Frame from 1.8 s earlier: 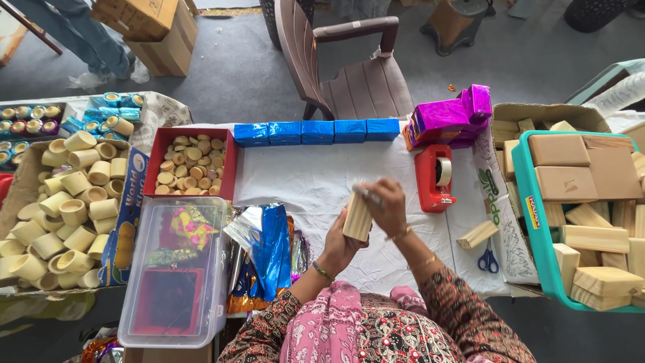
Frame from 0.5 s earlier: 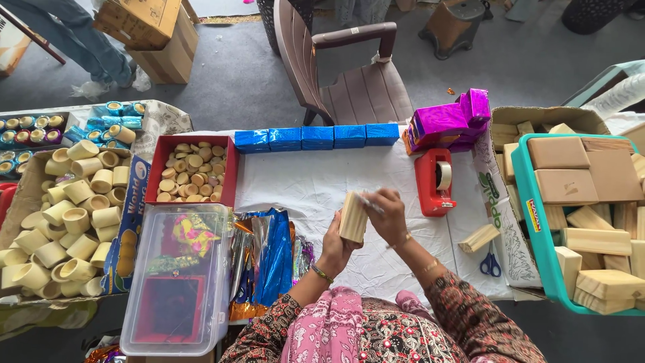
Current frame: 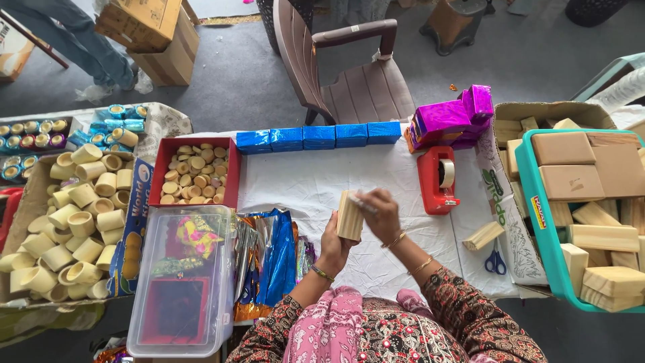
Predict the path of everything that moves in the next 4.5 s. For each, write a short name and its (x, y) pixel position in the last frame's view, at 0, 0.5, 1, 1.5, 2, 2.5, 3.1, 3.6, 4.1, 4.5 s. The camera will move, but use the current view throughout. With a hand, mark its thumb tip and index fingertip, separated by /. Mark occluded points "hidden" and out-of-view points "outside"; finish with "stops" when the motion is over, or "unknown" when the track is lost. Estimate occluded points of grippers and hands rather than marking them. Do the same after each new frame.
small grey-white piece of sandpaper: (363, 204) (351, 210) (344, 224) (375, 214) (351, 227) (340, 243) (359, 204) (365, 199) (362, 215) (368, 209)
left hand: (333, 212)/(353, 214) (336, 209)/(353, 211) (335, 211)/(351, 206) (336, 213)/(353, 200) (344, 210)/(350, 193) (337, 208)/(346, 193) (341, 214)/(355, 215) (339, 211)/(357, 213) (366, 222)/(354, 208) (365, 221)/(353, 205)
right hand: (359, 205)/(356, 195) (352, 214)/(349, 204) (348, 231)/(345, 220) (373, 217)/(373, 209) (357, 232)/(352, 223) (347, 248)/(341, 243) (357, 205)/(353, 194) (361, 200)/(360, 192) (360, 217)/(357, 203) (362, 214)/(362, 202)

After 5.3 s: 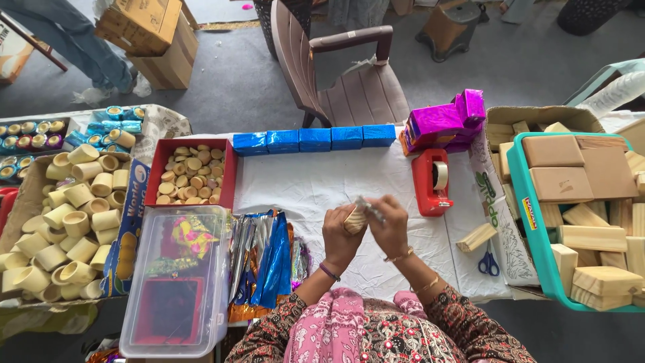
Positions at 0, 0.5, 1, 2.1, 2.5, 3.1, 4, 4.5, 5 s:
wooden box with swivel lid: (355, 221) (351, 220) (353, 213) (357, 221) (356, 220) (351, 210) (350, 207) (341, 210) (342, 210)
small grey-white piece of sandpaper: (370, 209) (362, 215) (364, 203) (354, 197) (355, 192) (341, 233) (348, 225) (358, 225) (337, 235)
left hand: (365, 219)/(356, 204) (362, 217)/(354, 201) (367, 217)/(353, 202) (342, 210)/(358, 214) (343, 208)/(358, 212) (340, 209)/(352, 210) (340, 208)/(352, 207) (337, 203)/(346, 188) (322, 197)/(337, 185)
right hand: (361, 215)/(362, 203) (360, 217)/(356, 205) (353, 211)/(361, 191) (360, 208)/(354, 200) (357, 204)/(356, 194) (353, 234)/(350, 227) (357, 230)/(353, 218) (364, 229)/(362, 221) (349, 240)/(340, 231)

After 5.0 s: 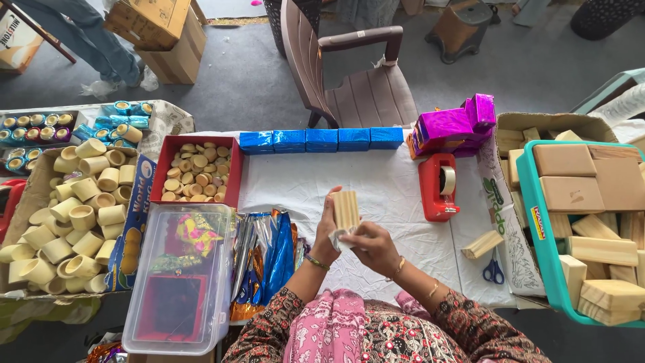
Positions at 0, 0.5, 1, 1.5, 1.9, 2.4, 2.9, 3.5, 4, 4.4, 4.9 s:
wooden box with swivel lid: (346, 213) (344, 216) (345, 223) (351, 226) (342, 212) (343, 210) (352, 224) (352, 225) (349, 220) (351, 225) (345, 218)
small grey-white piece of sandpaper: (340, 238) (342, 234) (340, 220) (343, 205) (359, 233) (343, 230) (349, 215) (349, 215) (342, 233) (364, 196) (345, 237)
left hand: (326, 199)/(341, 188) (324, 201)/(341, 196) (326, 204)/(342, 199) (334, 204)/(349, 197) (321, 202)/(332, 188) (327, 199)/(336, 185) (339, 207)/(349, 198) (340, 206)/(349, 194) (336, 205)/(357, 206) (342, 208)/(356, 208) (328, 204)/(344, 194)
right hand: (352, 243)/(343, 233) (353, 238)/(342, 228) (347, 227)/(338, 216) (352, 217)/(345, 201) (343, 240)/(354, 211) (354, 236)/(346, 227) (353, 225)/(352, 218) (353, 225)/(354, 219) (348, 240)/(347, 234) (363, 204)/(362, 198) (351, 244)/(349, 234)

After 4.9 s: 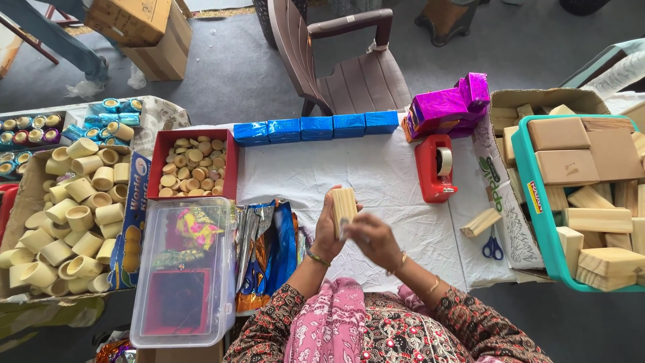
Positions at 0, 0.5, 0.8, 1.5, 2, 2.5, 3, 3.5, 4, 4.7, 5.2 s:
wooden box with swivel lid: (344, 210) (350, 214) (355, 211) (354, 216) (359, 215) (358, 219) (365, 227) (357, 219) (353, 214) (358, 222) (354, 217)
small grey-white piece of sandpaper: (345, 229) (347, 226) (349, 221) (358, 216) (356, 227) (355, 220) (362, 200) (362, 222) (363, 241) (354, 208) (365, 234)
left hand: (326, 196)/(342, 186) (333, 200)/(348, 194) (337, 202)/(353, 193) (337, 200)/(352, 191) (340, 204)/(356, 198) (340, 202)/(353, 196) (350, 210)/(361, 201) (340, 202)/(353, 194) (335, 203)/(349, 188) (339, 207)/(355, 195) (329, 207)/(352, 197)
right hand: (351, 235)/(348, 226) (355, 234)/(347, 221) (358, 228)/(351, 216) (367, 227)/(355, 208) (368, 234)/(357, 215) (363, 228)/(355, 208) (368, 215)/(362, 195) (363, 233)/(360, 207) (367, 249)/(361, 218) (364, 231)/(354, 211) (371, 242)/(359, 215)

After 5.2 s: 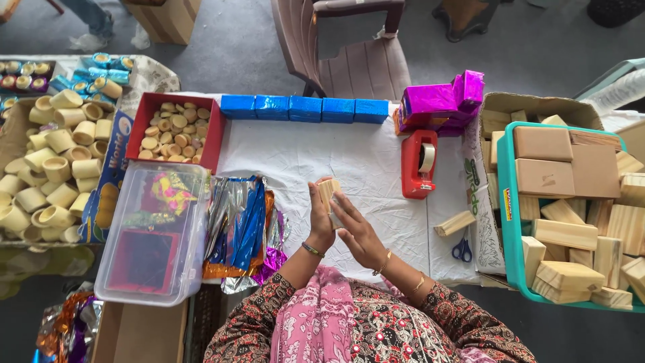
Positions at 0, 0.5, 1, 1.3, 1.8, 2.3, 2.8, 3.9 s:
wooden box with swivel lid: (331, 200) (333, 206) (346, 205) (339, 206) (343, 201) (350, 183) (375, 179) (348, 181)
small grey-white piece of sandpaper: (336, 217) (346, 197) (354, 180) (335, 193) (349, 174) (360, 158) (371, 152) (367, 157)
left hand: (307, 186)/(332, 180) (314, 184)/(331, 174) (341, 188)/(343, 180) (325, 184)/(335, 180) (327, 179)/(338, 178) (360, 188)/(349, 175) (354, 218)/(361, 205) (329, 185)/(337, 168)
right hand: (340, 225)/(333, 198) (338, 211)/(332, 184) (356, 185)/(352, 168) (341, 196)/(340, 172) (343, 188)/(344, 169) (367, 167)/(358, 159) (388, 156)/(373, 153) (372, 159)/(364, 160)

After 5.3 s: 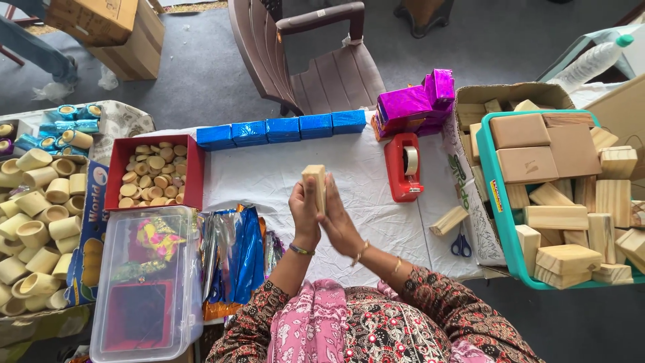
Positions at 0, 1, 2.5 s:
wooden box with swivel lid: (315, 192) (312, 206) (312, 212)
small grey-white piece of sandpaper: hidden (346, 218) (304, 206)
left hand: (306, 182)/(316, 181) (296, 199)/(308, 180) (278, 182)/(310, 178)
right hand: (318, 212)/(330, 175) (347, 192)/(336, 204) (313, 212)/(307, 210)

